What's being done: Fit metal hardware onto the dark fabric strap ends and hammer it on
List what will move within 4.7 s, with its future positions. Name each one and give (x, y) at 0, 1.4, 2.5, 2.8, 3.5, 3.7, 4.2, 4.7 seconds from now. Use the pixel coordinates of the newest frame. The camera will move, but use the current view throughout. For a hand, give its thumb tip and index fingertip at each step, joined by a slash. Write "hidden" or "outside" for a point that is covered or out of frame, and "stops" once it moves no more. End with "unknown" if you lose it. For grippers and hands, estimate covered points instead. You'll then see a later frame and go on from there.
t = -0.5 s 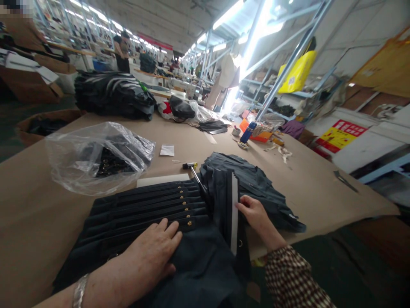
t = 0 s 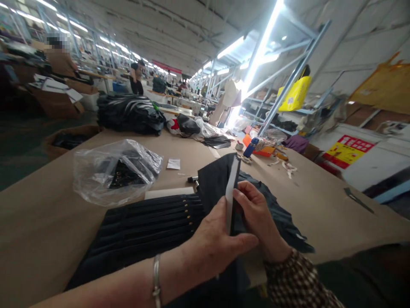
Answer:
dark fabric bag panel with zipper: (223, 201) (171, 305) (174, 284) (170, 251) stops
dark fabric bag panel with zipper: hidden (245, 206) (245, 206) (245, 206) (245, 206) (243, 200) (231, 187) (189, 215)
left hand: (248, 238)/(237, 198) (140, 269)/(132, 278) (155, 307)/(180, 261) (154, 304)/(179, 259) (169, 256)/(182, 228) (167, 258)/(181, 229) (209, 220)/(208, 203) (197, 205)/(199, 206)
right hand: (234, 189)/(235, 193) (218, 254)/(221, 259) (189, 274)/(177, 255) outside/(176, 260) (242, 198)/(240, 191) (237, 193)/(239, 192) (227, 185)/(227, 193) (210, 197)/(196, 197)

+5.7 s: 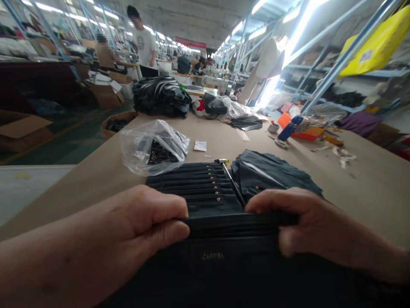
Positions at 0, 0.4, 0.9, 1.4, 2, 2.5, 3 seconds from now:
dark fabric bag panel with zipper: (218, 261) (199, 244) (200, 238) (201, 230) stops
dark fabric bag panel with zipper: hidden hidden hidden (292, 214) (286, 219) (282, 223) (290, 219)
left hand: (180, 223)/(165, 234) (187, 204)/(180, 210) (196, 204)/(197, 204) (204, 242)/(214, 214) stops
right hand: (261, 240)/(246, 216) (226, 202)/(231, 210) (221, 200)/(225, 206) (240, 246)/(234, 247) (298, 237)/(292, 237) (292, 224)/(275, 198) (311, 193)/(304, 195)

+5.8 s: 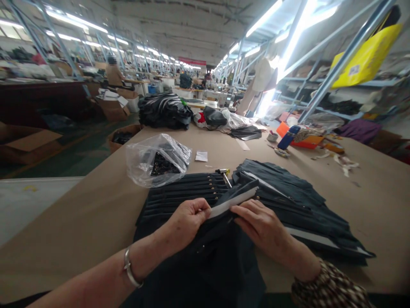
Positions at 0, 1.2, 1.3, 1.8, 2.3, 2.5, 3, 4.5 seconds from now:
dark fabric bag panel with zipper: (215, 240) (233, 217) (235, 232) (194, 268) (195, 260) (206, 249) (202, 248) hidden
dark fabric bag panel with zipper: (307, 237) (307, 237) (307, 237) (307, 237) (307, 237) (307, 237) (298, 227) (214, 284)
left hand: (214, 212)/(209, 221) (219, 214)/(222, 208) (213, 228)/(210, 234) (185, 225)/(178, 231) (185, 221)/(182, 224) (205, 247)/(215, 235) (202, 274)/(219, 241) (193, 264)/(182, 275)
right hand: (236, 219)/(229, 213) (247, 208)/(245, 206) (256, 233)/(246, 213) (228, 229)/(230, 234) (224, 218)/(227, 226) (225, 220)/(227, 221) (266, 222)/(263, 224) (250, 255)/(234, 256)

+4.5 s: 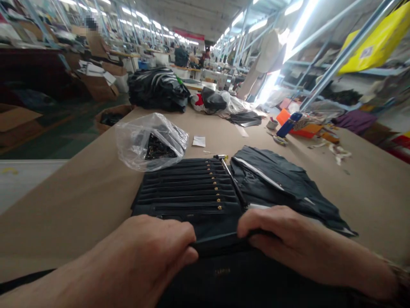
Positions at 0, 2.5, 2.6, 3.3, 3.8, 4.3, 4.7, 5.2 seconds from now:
dark fabric bag panel with zipper: (218, 269) (196, 237) (196, 237) (196, 237) hidden hidden hidden hidden
dark fabric bag panel with zipper: (275, 184) (262, 170) (262, 169) hidden (194, 269) (199, 251) (196, 239) (196, 239)
left hand: (194, 249)/(181, 259) (199, 239)/(215, 228) (200, 239)/(215, 228) unknown

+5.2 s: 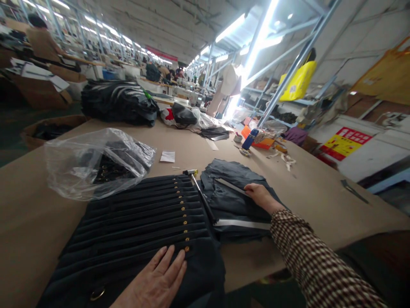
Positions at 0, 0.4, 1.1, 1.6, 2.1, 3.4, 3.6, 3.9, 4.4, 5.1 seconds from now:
dark fabric bag panel with zipper: (237, 192) (237, 193) (234, 193) (234, 194) (233, 194) outside outside outside (157, 305) (143, 307)
right hand: (247, 191)/(244, 191) (242, 207)/(240, 210) (236, 194)/(235, 193) (239, 202)/(239, 197) (233, 194)/(233, 194) outside/(195, 290) (193, 278)/(197, 280) (194, 255)/(199, 261) (188, 280)/(183, 270) (232, 213)/(231, 217)

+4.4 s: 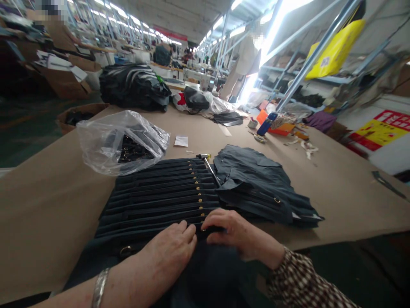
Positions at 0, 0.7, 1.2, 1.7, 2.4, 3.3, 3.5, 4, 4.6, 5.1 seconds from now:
dark fabric bag panel with zipper: (179, 261) (168, 261) (168, 261) hidden hidden hidden hidden hidden hidden hidden
dark fabric bag panel with zipper: (259, 201) (253, 200) (250, 179) outside (174, 278) (170, 298) (167, 297) (181, 259) stops
left hand: (186, 249)/(197, 240) (172, 280)/(197, 240) (186, 225)/(192, 216) (159, 282)/(137, 294) (151, 235)/(151, 240) (173, 254)/(175, 249) (177, 257)/(178, 245) (175, 250)/(181, 241) stops
right hand: (206, 245)/(200, 237) (245, 196)/(244, 199) (268, 167)/(261, 166) (237, 268)/(219, 260) (213, 232)/(215, 237) (213, 301)/outside outside/(182, 296) (259, 288)/(263, 286) (253, 207)/(251, 211) (249, 186)/(244, 183)

